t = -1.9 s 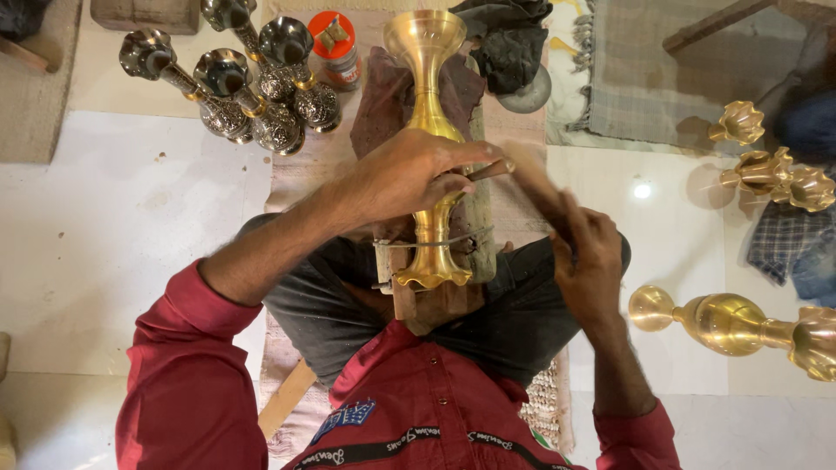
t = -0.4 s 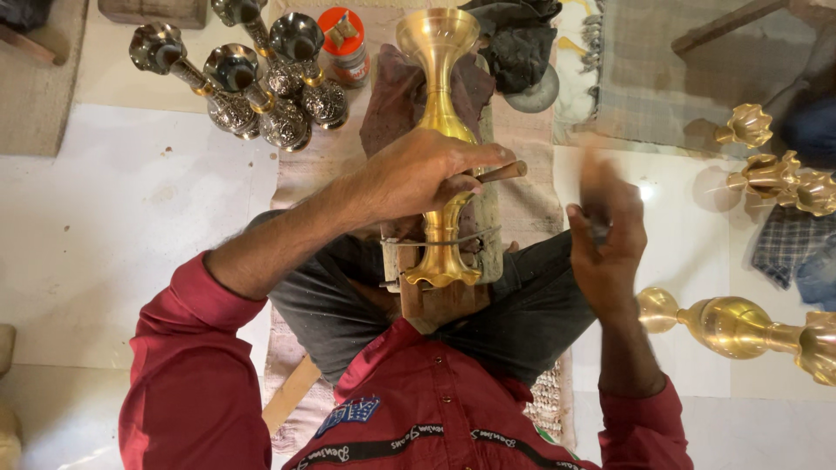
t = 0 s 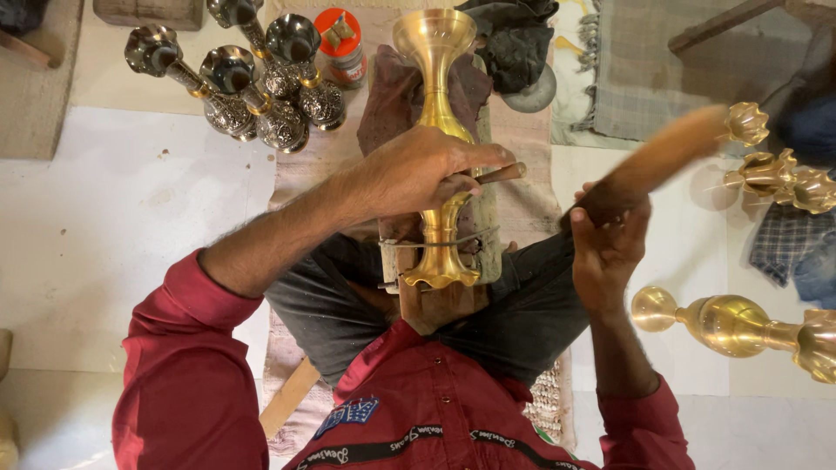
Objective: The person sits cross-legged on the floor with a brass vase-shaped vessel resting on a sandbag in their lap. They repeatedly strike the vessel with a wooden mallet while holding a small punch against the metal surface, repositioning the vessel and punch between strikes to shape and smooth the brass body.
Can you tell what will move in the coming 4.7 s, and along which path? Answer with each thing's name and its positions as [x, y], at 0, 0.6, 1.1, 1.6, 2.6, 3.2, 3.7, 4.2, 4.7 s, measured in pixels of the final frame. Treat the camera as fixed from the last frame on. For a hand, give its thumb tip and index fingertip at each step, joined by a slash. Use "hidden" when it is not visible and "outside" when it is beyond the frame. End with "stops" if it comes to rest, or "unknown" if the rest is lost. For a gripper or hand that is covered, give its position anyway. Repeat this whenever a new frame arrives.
wooden mallet stick: [643, 172] [562, 180] [561, 177] [534, 164] [541, 155] [642, 143] [626, 153] [622, 177] [514, 165]
small metal punch: [496, 175] [495, 177] [501, 175] [475, 166] [480, 170] [487, 170] [491, 172] [494, 171] [460, 162]
left hand: [483, 196]/[515, 152] [478, 194]/[514, 157] [475, 195]/[509, 160] [459, 186]/[480, 147] [472, 190]/[489, 144] [472, 192]/[501, 150] [468, 189]/[510, 155] [474, 189]/[510, 151] [447, 183]/[457, 148]
right hand: [572, 214]/[608, 176] [567, 216]/[605, 180] [564, 222]/[594, 182] [567, 209]/[567, 160] [572, 198]/[592, 153] [572, 198]/[603, 155] [573, 199]/[611, 154] [578, 201]/[600, 174] [550, 207]/[549, 157]

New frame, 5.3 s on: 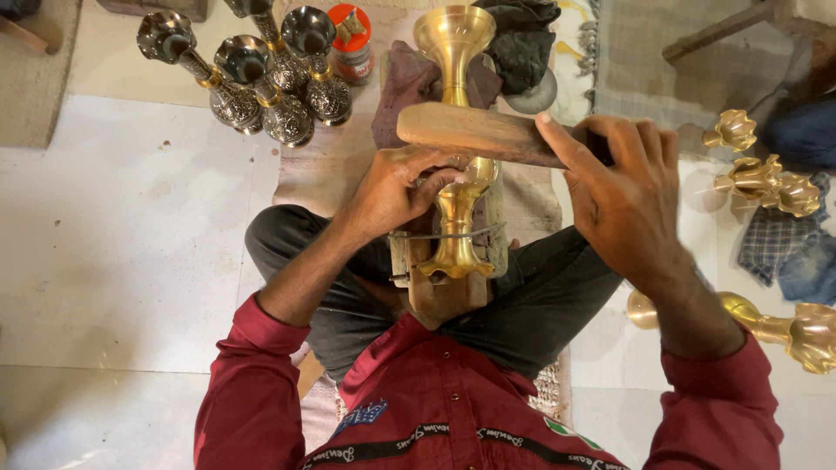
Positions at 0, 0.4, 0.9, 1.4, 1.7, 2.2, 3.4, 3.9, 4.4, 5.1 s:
wooden mallet stick: [503, 137] [497, 143] [503, 143] [511, 135] [552, 140] [520, 138] [489, 142] [505, 139] [532, 143] [527, 146]
small metal punch: [456, 162] [460, 163] [465, 165] [470, 163] [476, 164] [471, 159] hidden hidden [461, 166] [460, 168]
left hand: [454, 181]/[462, 146] [456, 183]/[468, 151] [457, 181]/[469, 152] [461, 183]/[479, 153] [460, 186]/[477, 151] [451, 177]/[480, 149] [443, 181]/[451, 155] [446, 184]/[456, 157] [450, 185]/[462, 158] [451, 188]/[466, 162]
right hand: [563, 171]/[563, 118] [562, 173]/[555, 123] [557, 176]/[564, 123] [562, 179]/[574, 128] [561, 184]/[574, 132] [565, 193]/[562, 138] [553, 177]/[541, 130] [554, 178]/[546, 130] [555, 182]/[549, 132] [566, 186]/[566, 133]

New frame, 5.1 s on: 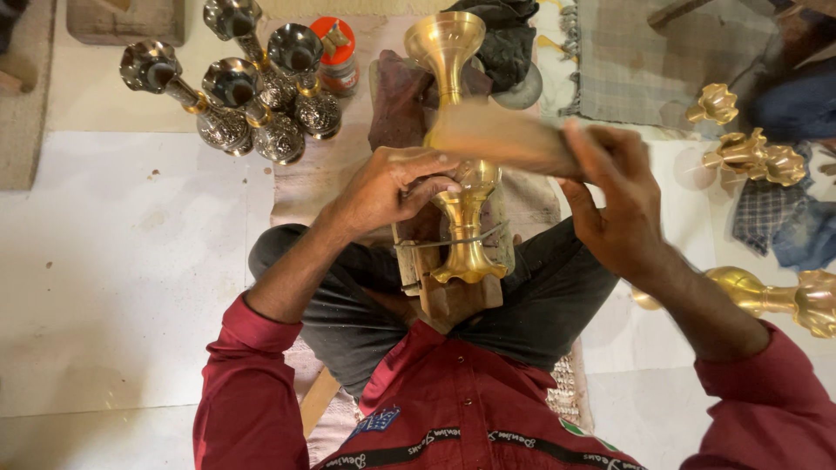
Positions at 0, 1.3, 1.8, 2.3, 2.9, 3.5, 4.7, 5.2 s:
wooden mallet stick: [522, 142] [511, 157] [523, 155] [510, 158] [501, 140] [536, 178] [555, 196] [570, 199]
small metal punch: [456, 170] [435, 163] [469, 168] [461, 167] [451, 167] [442, 178] [492, 201] [491, 198]
left hand: [449, 190]/[461, 163] [442, 182]/[440, 155] [449, 182]/[469, 152] [437, 185]/[459, 171] [440, 179]/[452, 158] [439, 201]/[440, 181] [470, 217]/[504, 182] [473, 215]/[502, 181]
right hand: [564, 179]/[561, 127] [560, 185]/[544, 146] [575, 189]/[559, 147] [573, 176]/[568, 142] [571, 180]/[547, 144] [536, 230]/[555, 183] [550, 228]/[576, 190] [554, 224]/[580, 189]

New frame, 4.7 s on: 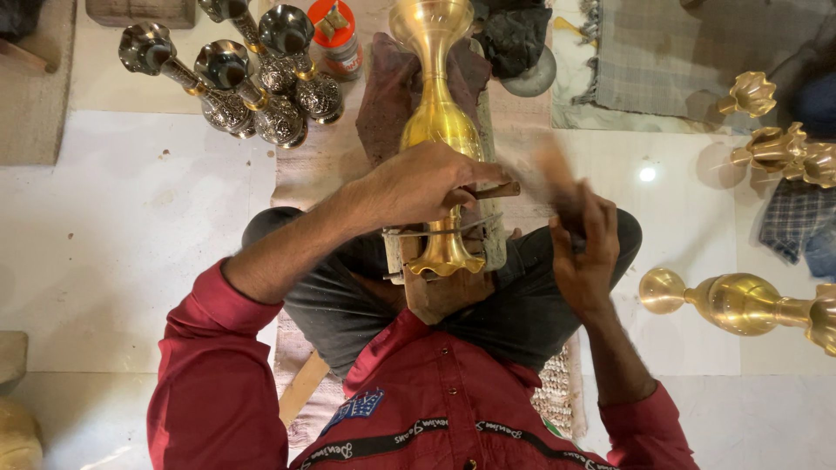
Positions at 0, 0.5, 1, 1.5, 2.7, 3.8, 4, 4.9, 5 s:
wooden mallet stick: [562, 189] [577, 193] [535, 173] [531, 166] [524, 167] [505, 160] [519, 157] [529, 96] [524, 98]
small metal punch: [492, 192] [492, 189] [481, 187] [481, 190] [473, 190] [448, 181] [447, 169] [465, 164] [466, 165]
left hand: [469, 208]/[505, 173] [473, 206]/[503, 172] [465, 202]/[495, 168] [465, 204]/[491, 174] [453, 200]/[471, 177] [451, 196]/[448, 175] [453, 189]/[447, 165] [464, 194]/[465, 150] [462, 194]/[463, 150]
right hand: [556, 223]/[584, 184] [560, 219]/[587, 183] [565, 215]/[577, 174] [570, 214]/[573, 170] [581, 206]/[564, 160] [574, 200]/[549, 157] [564, 208]/[557, 153] [547, 150]/[561, 130] [541, 153]/[548, 125]

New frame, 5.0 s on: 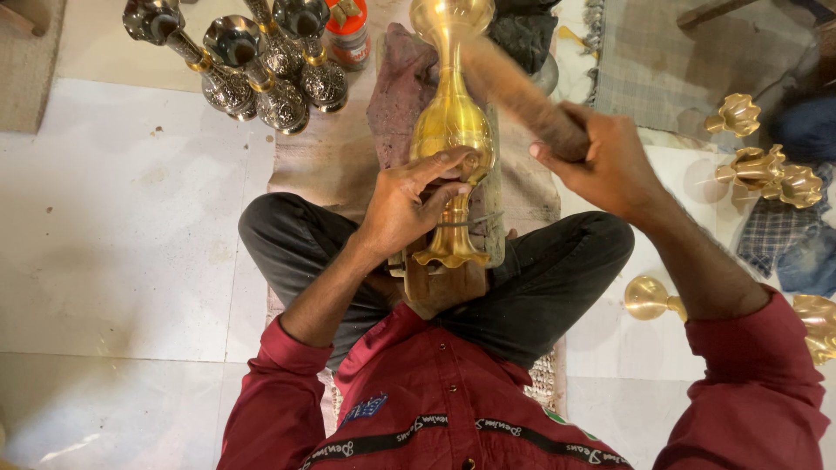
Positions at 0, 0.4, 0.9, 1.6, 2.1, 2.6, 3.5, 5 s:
wooden mallet stick: [528, 102] [491, 138] [507, 125] [541, 111] [546, 120] [507, 140] [478, 126] [483, 146]
left hand: [462, 192]/[466, 148] [462, 192]/[466, 158] [464, 191]/[468, 156] [462, 191]/[472, 150] [459, 191]/[472, 156] [455, 190]/[458, 145] [451, 189]/[461, 154] [461, 187]/[465, 166]
right hand: [541, 157]/[550, 130] [541, 153]/[541, 121] [542, 154]/[538, 123] [539, 150]/[547, 131] [543, 160]/[553, 131] [564, 154]/[565, 136] [530, 145]/[522, 114] [545, 149]/[540, 125]

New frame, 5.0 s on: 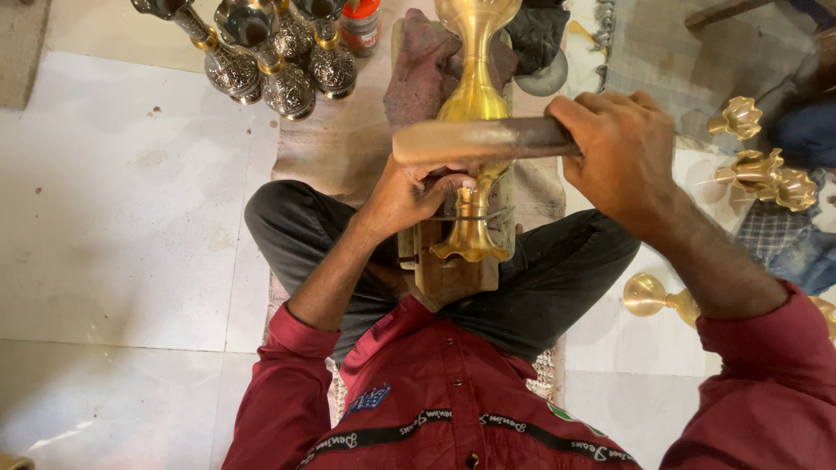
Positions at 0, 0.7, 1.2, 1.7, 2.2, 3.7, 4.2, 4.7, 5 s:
wooden mallet stick: [494, 140] [509, 138] [521, 150] [524, 120] [503, 132] [506, 109] [514, 136] [526, 139] [536, 143]
small metal punch: hidden [472, 167] [444, 161] [445, 161] [451, 172] [447, 163] [453, 175] [455, 178] [448, 175]
left hand: [470, 180]/[475, 159] [468, 180]/[482, 148] [462, 178]/[456, 131] [461, 175]/[458, 129] [463, 174]/[462, 148] [461, 178]/[462, 163] stops
right hand: [556, 145]/[552, 120] [574, 158]/[577, 132] [553, 192]/[564, 129] [584, 139]/[553, 94] [572, 135]/[520, 102] [578, 144]/[541, 95] [583, 138]/[543, 109] [597, 143]/[554, 111] [612, 155]/[577, 123]

